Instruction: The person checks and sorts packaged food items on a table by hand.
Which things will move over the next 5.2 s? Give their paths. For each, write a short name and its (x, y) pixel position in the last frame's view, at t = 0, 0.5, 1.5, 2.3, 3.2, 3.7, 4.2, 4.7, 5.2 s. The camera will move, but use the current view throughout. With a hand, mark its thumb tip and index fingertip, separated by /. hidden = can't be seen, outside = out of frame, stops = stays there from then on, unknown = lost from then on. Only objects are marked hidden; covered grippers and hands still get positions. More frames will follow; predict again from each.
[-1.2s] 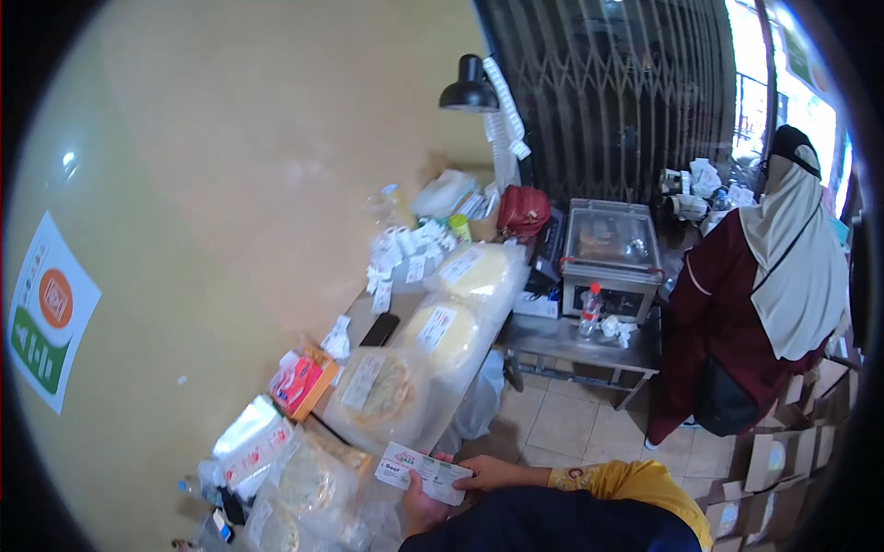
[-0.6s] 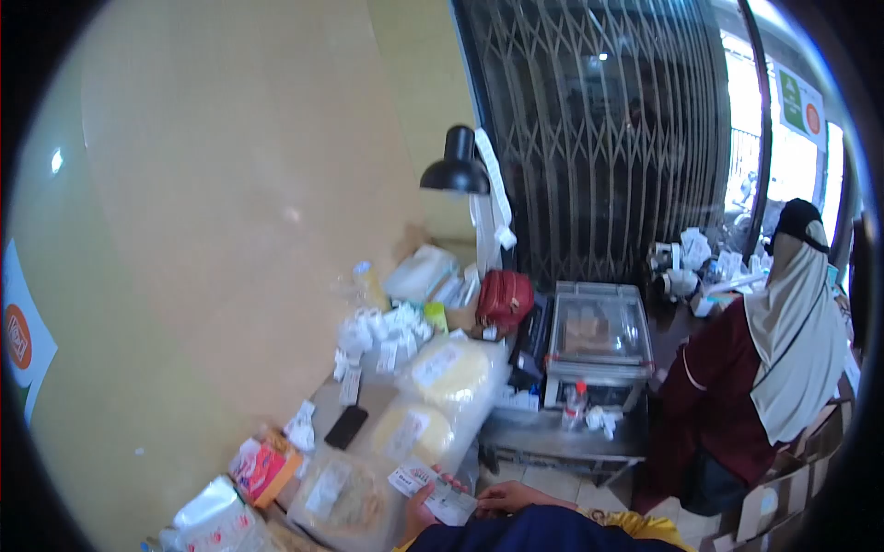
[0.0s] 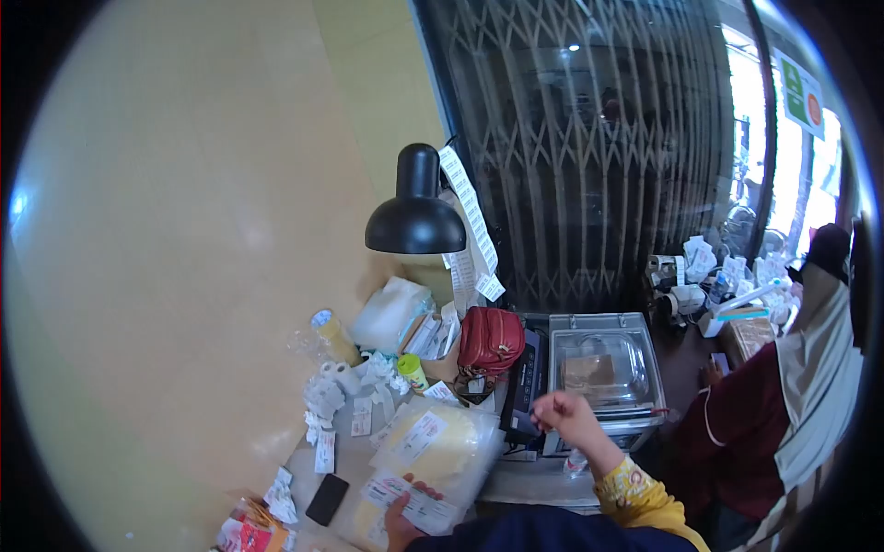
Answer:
stack of beef pizza labels: (410, 504) (395, 496) (353, 497) (359, 522) (502, 398) (520, 356) (520, 373) (505, 391) (531, 406)
long white sticker strip: (472, 221) (472, 221) (466, 209) (429, 156) (485, 302) (471, 299) (502, 266) (488, 275) (520, 286)
left hand: (403, 497)/(408, 478) (396, 479)/(396, 465) (359, 472)/(366, 459) (350, 504)/(361, 489) (504, 389)/(508, 374) (523, 344)/(527, 336) (525, 360)/(529, 351) (509, 380)/(517, 366) (534, 393)/(550, 385)
right hand: (539, 411)/(535, 412) (425, 304)/(432, 271) (345, 256)/(361, 223) (369, 49)/(390, 34) (656, 469)/(656, 461) (634, 491)/(635, 488) (570, 378)/(563, 355) (557, 393)/(560, 388) (564, 408)/(562, 405)

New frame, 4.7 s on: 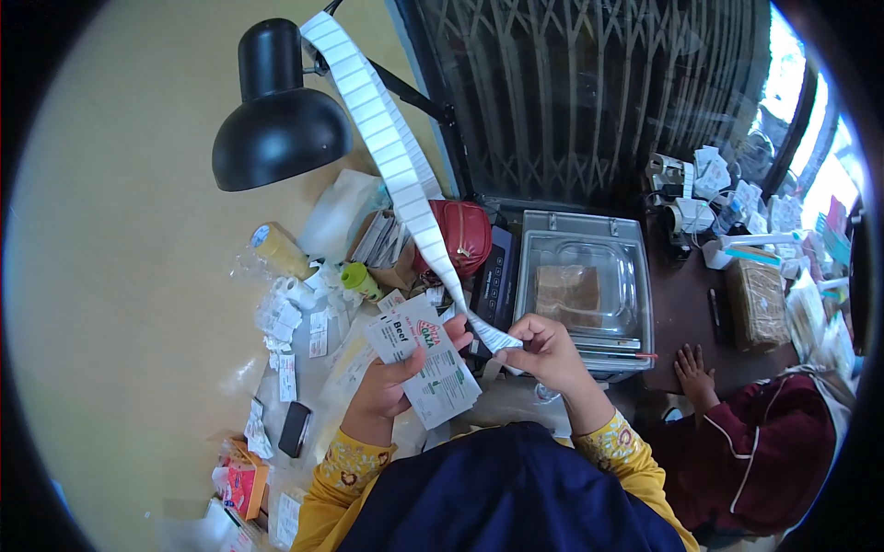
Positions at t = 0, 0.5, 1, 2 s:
stack of beef pizza labels: (423, 360) (458, 383) (480, 388) (613, 303)
long white sticker strip: (401, 186) (444, 203) (441, 213) (468, 138)
left hand: (425, 350)/(447, 318) (458, 373)/(492, 348) (488, 382)/(521, 356) (596, 309)/(622, 276)
right hand: (504, 356)/(508, 349) (508, 384)/(507, 377) (522, 379)/(522, 383) (615, 328)/(615, 316)

